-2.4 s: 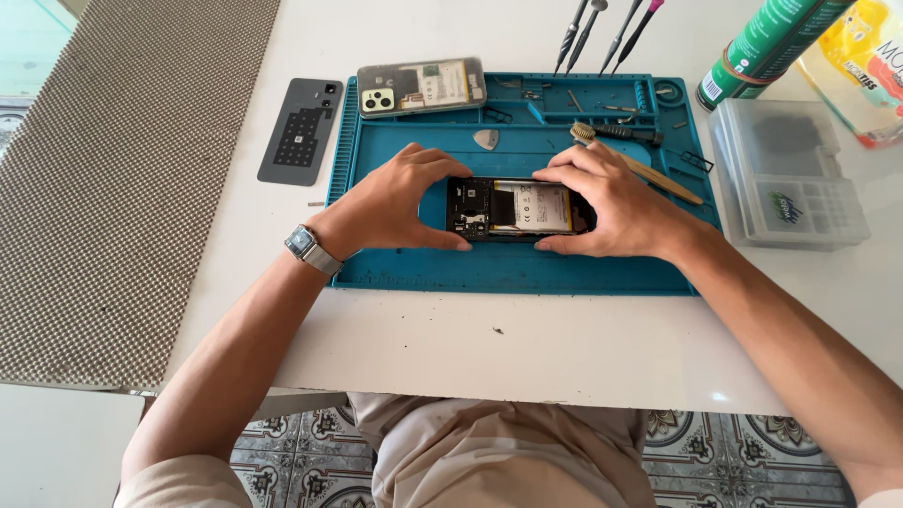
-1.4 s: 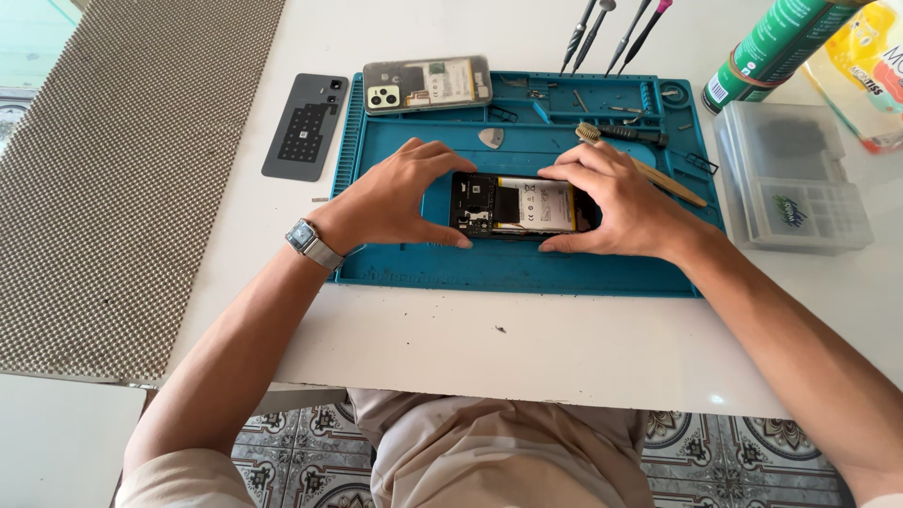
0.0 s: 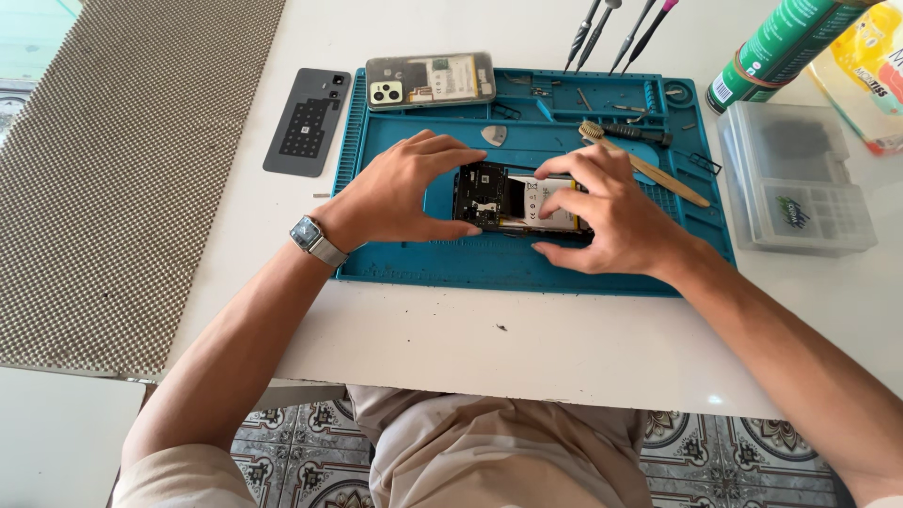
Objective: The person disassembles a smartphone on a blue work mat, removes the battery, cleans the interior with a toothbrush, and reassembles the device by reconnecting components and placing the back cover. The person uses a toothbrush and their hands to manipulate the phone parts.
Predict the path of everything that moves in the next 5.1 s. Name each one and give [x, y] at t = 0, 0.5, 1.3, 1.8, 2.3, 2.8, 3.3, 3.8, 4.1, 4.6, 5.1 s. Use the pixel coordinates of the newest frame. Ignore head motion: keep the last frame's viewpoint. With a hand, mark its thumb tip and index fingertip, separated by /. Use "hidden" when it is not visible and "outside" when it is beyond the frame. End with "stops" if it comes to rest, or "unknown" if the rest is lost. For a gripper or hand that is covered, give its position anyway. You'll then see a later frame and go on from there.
left hand: [472, 235]/[481, 151] [467, 246]/[487, 168] [468, 242]/[482, 169] [467, 239]/[477, 168] [468, 239]/[474, 164] [468, 239]/[465, 158] [466, 236]/[468, 162] [466, 244]/[460, 165] [464, 245]/[458, 165] [464, 248]/[467, 163] [465, 225]/[470, 150]
right hand: [542, 255]/[552, 225] [527, 236]/[535, 231] [531, 231]/[542, 228] [531, 231]/[537, 228] [532, 231]/[538, 229] [534, 236]/[540, 207] [525, 247]/[523, 212] [553, 245]/[548, 167] [555, 242]/[549, 170] [560, 246]/[545, 171] [573, 195]/[562, 156]

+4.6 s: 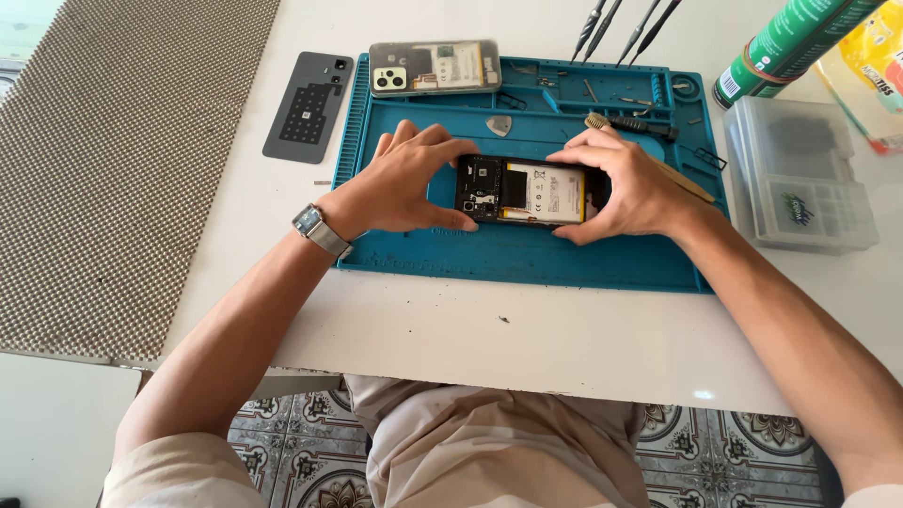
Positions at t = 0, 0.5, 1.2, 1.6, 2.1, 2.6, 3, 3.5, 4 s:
black plastic phone midframe: [532, 190] [531, 185] [543, 155] [537, 160] [534, 158] [528, 164] [527, 171] [511, 171] [511, 148]
opened smartphone with exposed battery: [532, 192] [531, 187] [543, 157] [537, 161] [534, 160] [528, 164] [527, 171] [511, 171] [511, 148]
left hand: [469, 239]/[473, 154] [470, 215]/[476, 140] [470, 156]/[484, 107] [460, 137]/[447, 184] [456, 131]/[466, 179] [450, 124]/[474, 166] [451, 135]/[473, 175] [445, 109]/[445, 155] [427, 115]/[440, 155]
right hand: [564, 239]/[551, 163] [579, 188]/[569, 149] [610, 129]/[596, 155] [604, 135]/[595, 163] [602, 128]/[587, 159] [595, 132]/[581, 160] [588, 149]/[583, 182] [588, 146]/[575, 174] [563, 157]/[560, 207]

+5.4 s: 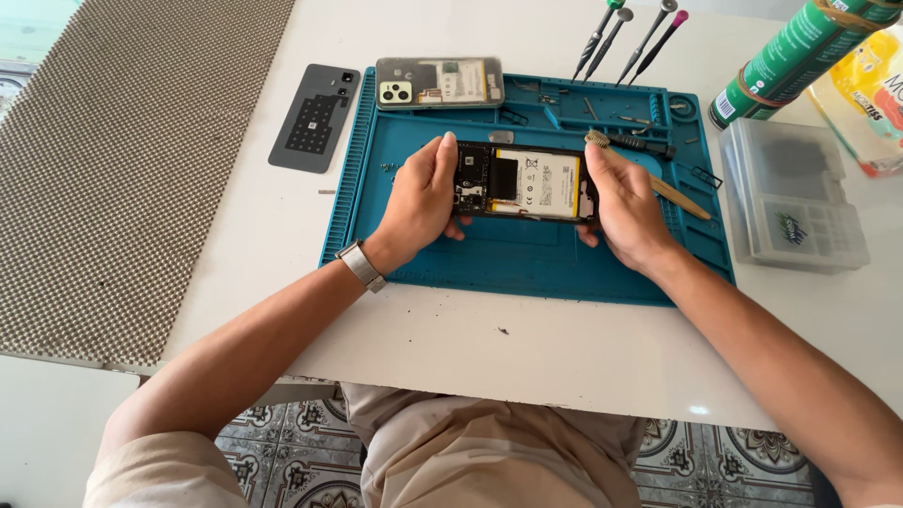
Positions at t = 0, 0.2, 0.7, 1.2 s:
black plastic phone midframe: [519, 182] [520, 184] [514, 190] [525, 218]
opened smartphone with exposed battery: [519, 182] [520, 184] [514, 190] [525, 218]
left hand: [452, 135]/[464, 176] [455, 138]/[468, 179] [469, 137]/[480, 171] [476, 149]/[493, 190]
right hand: [597, 147]/[571, 181] [592, 146]/[576, 186] [585, 157]/[572, 204] [558, 189]/[562, 212]

